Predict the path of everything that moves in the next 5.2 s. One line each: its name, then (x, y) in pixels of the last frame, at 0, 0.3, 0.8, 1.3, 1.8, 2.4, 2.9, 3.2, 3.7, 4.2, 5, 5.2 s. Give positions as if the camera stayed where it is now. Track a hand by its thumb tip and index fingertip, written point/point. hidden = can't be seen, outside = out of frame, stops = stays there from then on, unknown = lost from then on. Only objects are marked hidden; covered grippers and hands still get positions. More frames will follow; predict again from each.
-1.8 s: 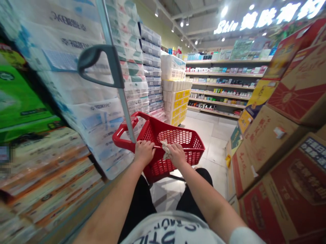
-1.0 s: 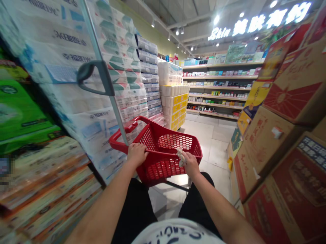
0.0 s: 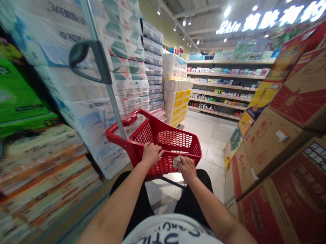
crumpled whitish cleaning rag: (177, 161) (178, 164) (171, 168) (169, 163) (179, 171) (174, 162) (169, 165) (167, 166) (158, 162) (157, 170) (157, 172) (158, 154)
left hand: (164, 150)/(161, 152) (164, 150)/(162, 152) (164, 151)/(161, 152) (163, 151)/(161, 153) (163, 151)/(160, 153) (163, 150)/(160, 152) (161, 150)/(161, 151) (151, 146)/(149, 149) (154, 148)/(153, 152) stops
right hand: (180, 165)/(176, 161) (180, 167)/(178, 166) (176, 167)/(172, 164) (175, 166)/(170, 163) (185, 170)/(181, 165) (181, 166)/(176, 159) (175, 166)/(170, 160) (173, 165)/(167, 160) (165, 165)/(161, 159) (162, 170)/(159, 167) (161, 169)/(157, 165) (163, 159)/(158, 151)

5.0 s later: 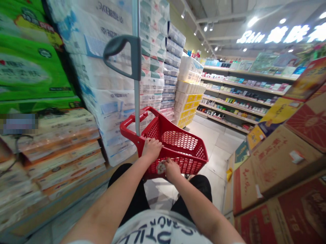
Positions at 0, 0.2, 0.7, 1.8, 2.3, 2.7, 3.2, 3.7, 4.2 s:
red shopping cart: (167, 144) (166, 143) (167, 143) (167, 144) (168, 145) (172, 144) (176, 142) (178, 137) (178, 139)
crumpled whitish cleaning rag: (161, 167) (166, 151) (179, 154) (175, 153) (194, 157) (195, 159) (196, 154) (192, 152) (176, 158)
left hand: (163, 145)/(161, 148) (163, 145)/(161, 147) (163, 144)/(161, 147) (164, 144)/(161, 147) (165, 145)/(163, 147) (167, 142)/(164, 145) (168, 137)/(167, 139) (169, 138)/(170, 131) (173, 145)/(172, 140)
right hand: (166, 166)/(162, 161) (169, 156)/(166, 148) (187, 159)/(184, 150) (179, 155)/(175, 148) (198, 158)/(195, 157) (200, 161)/(197, 159) (201, 159)/(197, 155) (196, 156)/(194, 152) (180, 166)/(178, 157)

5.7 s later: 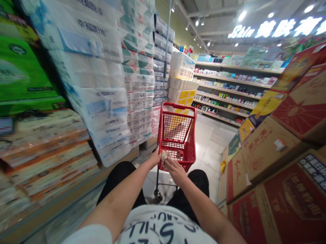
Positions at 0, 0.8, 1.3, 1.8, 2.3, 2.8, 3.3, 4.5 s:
red shopping cart: (176, 139) (174, 138) (173, 137) (171, 137) (170, 138) stops
crumpled whitish cleaning rag: (165, 158) (162, 165) (158, 166) (157, 170) (155, 171) (151, 167) (152, 159) (162, 170)
left hand: (163, 153)/(162, 145) (159, 153)/(159, 145) (158, 152)/(157, 144) (156, 152)/(155, 144) (154, 152)/(154, 144) (152, 151)/(153, 144) (149, 151)/(151, 144) (160, 156)/(160, 161)
right hand: (169, 170)/(163, 164) (165, 172)/(160, 169) (160, 173)/(157, 171) (159, 175)/(157, 174) (156, 175)/(155, 173) (155, 173)/(154, 171) (156, 165)/(151, 160) (163, 173)/(160, 171)

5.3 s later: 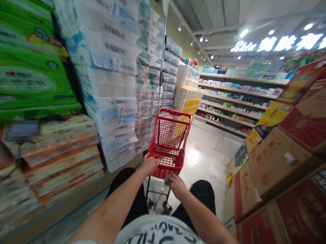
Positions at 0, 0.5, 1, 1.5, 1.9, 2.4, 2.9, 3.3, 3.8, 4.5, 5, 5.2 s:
crumpled whitish cleaning rag: (168, 180) (166, 175) (166, 175) (160, 174) (160, 171) (156, 174) (156, 174) (156, 177) (164, 179) (170, 176) (180, 166) (181, 167)
right hand: (166, 181)/(166, 181) (167, 177)/(166, 176) (168, 177)/(167, 177) (161, 175)/(160, 174) (162, 171)/(159, 169) (158, 176)/(156, 174) (158, 177)/(156, 176) (156, 179)/(156, 178) (164, 180)/(162, 177) (173, 177)/(172, 177) (180, 164)/(180, 167) (181, 166)/(181, 169)

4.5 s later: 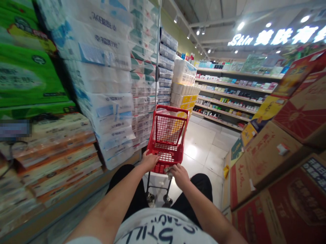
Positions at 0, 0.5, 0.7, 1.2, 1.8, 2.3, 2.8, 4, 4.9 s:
red shopping cart: (167, 140) (169, 141) (171, 141) (172, 143) (172, 141) (175, 143) (179, 145) (171, 144) (172, 144)
crumpled whitish cleaning rag: (169, 171) (178, 161) (180, 162) (166, 165) (178, 148) (179, 151) (176, 155) (192, 143) (184, 146)
left hand: (159, 157)/(159, 162) (161, 157)/(160, 162) (162, 158)/(161, 163) (156, 154)/(156, 158) (157, 155)/(156, 160) (157, 155)/(157, 158) (155, 154)/(152, 162) (146, 150)/(146, 153) (147, 150)/(148, 152)
right hand: (171, 172)/(171, 172) (178, 160)/(178, 162) (179, 161)/(179, 164) (169, 172)/(165, 163) (182, 152)/(176, 148) (183, 156)/(176, 149) (180, 157)/(176, 155) (197, 146)/(193, 141) (188, 150)/(184, 143)

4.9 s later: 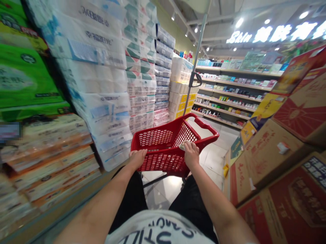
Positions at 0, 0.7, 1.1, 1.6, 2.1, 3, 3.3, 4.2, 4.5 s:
crumpled whitish cleaning rag: (183, 146) (188, 146) (174, 152) (164, 154) (178, 156) (177, 154) (178, 154) (171, 161) (167, 162)
right hand: (186, 151)/(182, 144) (189, 149)/(188, 143) (177, 155)/(174, 150) (170, 158)/(165, 155) (182, 158)/(179, 151) (179, 159)/(176, 152) (179, 159)/(177, 153) (174, 163)/(170, 158) (168, 164)/(165, 159)

